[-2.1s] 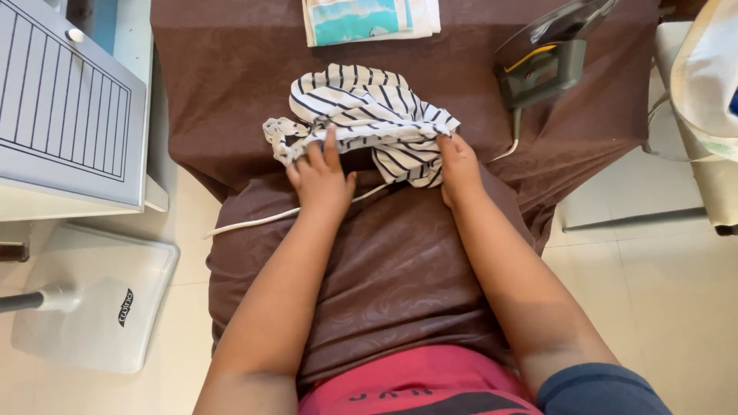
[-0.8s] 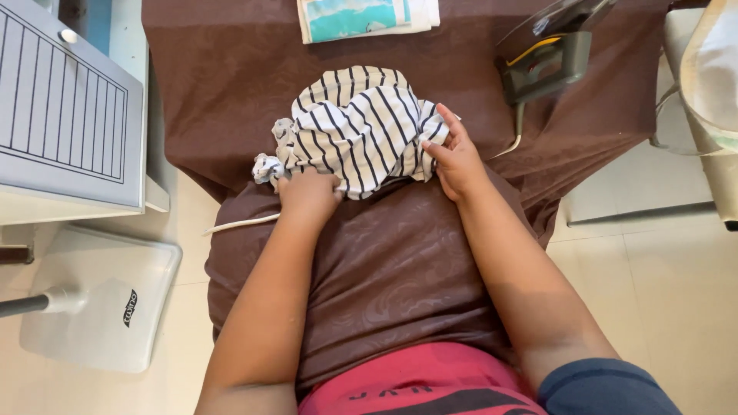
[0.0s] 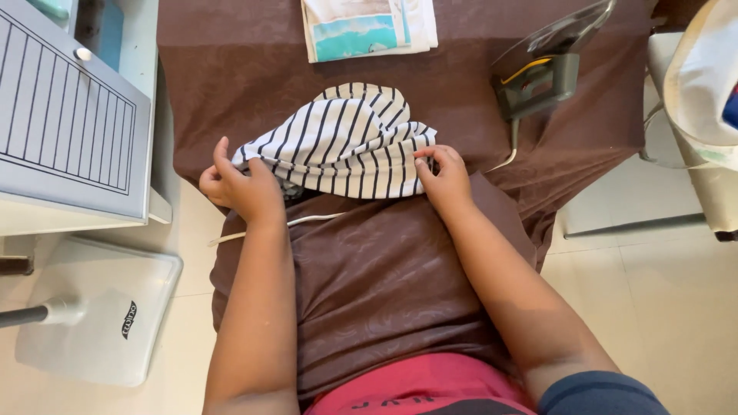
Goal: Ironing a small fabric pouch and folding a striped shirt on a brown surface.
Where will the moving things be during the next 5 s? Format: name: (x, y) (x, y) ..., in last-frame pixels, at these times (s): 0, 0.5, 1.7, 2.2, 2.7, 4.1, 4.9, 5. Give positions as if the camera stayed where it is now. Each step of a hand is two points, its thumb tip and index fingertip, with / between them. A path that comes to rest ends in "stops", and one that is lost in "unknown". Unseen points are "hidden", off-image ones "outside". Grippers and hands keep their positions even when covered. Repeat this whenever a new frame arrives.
white top with dark stripes: (344, 144) (357, 154) (357, 154) (357, 154) (344, 63) (365, 102) (371, 101) (378, 104)
folded white shirt with turquoise print: (369, 27) (369, 27) outside outside stops
left hand: (251, 164)/(227, 142) (310, 75)/(294, 57) outside (312, 113)/(279, 104) (238, 41)/(226, 1) (352, 162)/(345, 153) (375, 191)/(388, 159) (382, 189)/(384, 151)
right hand: (417, 162)/(415, 154) (415, 70)/(429, 56) outside (399, 98)/(411, 76) (467, 72)/(458, 54) (398, 196)/(396, 167) (434, 163)/(413, 146) (469, 144)/(423, 142)

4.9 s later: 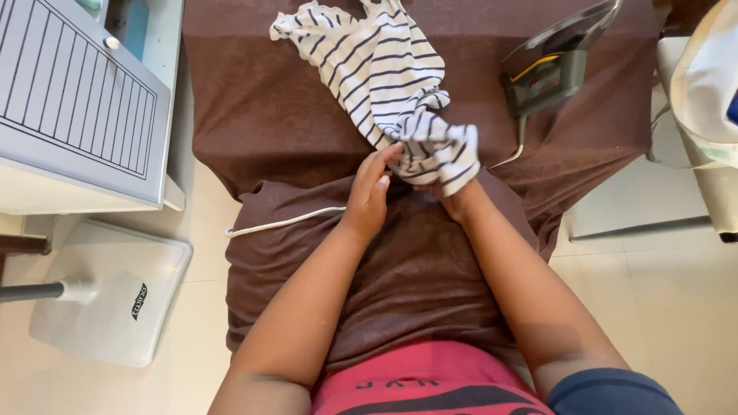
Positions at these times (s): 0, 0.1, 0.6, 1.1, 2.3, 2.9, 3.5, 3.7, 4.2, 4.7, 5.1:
white top with dark stripes: (386, 92) (392, 96) (400, 93) (378, 118) (382, 122) (373, 129) (375, 128) (381, 122) (368, 106) (362, 100) (360, 112)
left hand: (387, 177)/(401, 147) (394, 177)/(396, 140) (393, 156)/(395, 149) (464, 205)/(466, 192) (222, 17)/(211, 3) (374, 206)/(351, 168) (387, 160)/(385, 148) (378, 133)/(378, 130) (347, 115)/(329, 86) (279, 132)/(251, 118) (251, 129)/(259, 135)
right hand: (445, 153)/(425, 137) (479, 136)/(434, 134) (513, 132)/(498, 128) (460, 158)/(419, 165) (599, 93)/(624, 76) (424, 168)/(442, 149) (417, 188)/(419, 156) (416, 193)/(417, 186) (406, 197)/(412, 190) (497, 131)/(491, 132) (496, 144)/(503, 140)

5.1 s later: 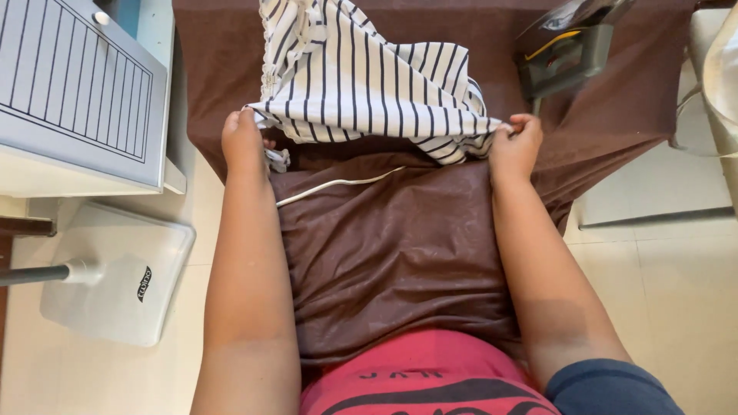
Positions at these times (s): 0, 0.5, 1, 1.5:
left hand: (247, 108)/(256, 115) (233, 97)/(245, 104) (307, 115)/(294, 114) (323, 117)/(314, 115)
right hand: (507, 125)/(515, 121) (457, 145)/(464, 145) (487, 117)/(507, 112) (494, 126)/(501, 123)

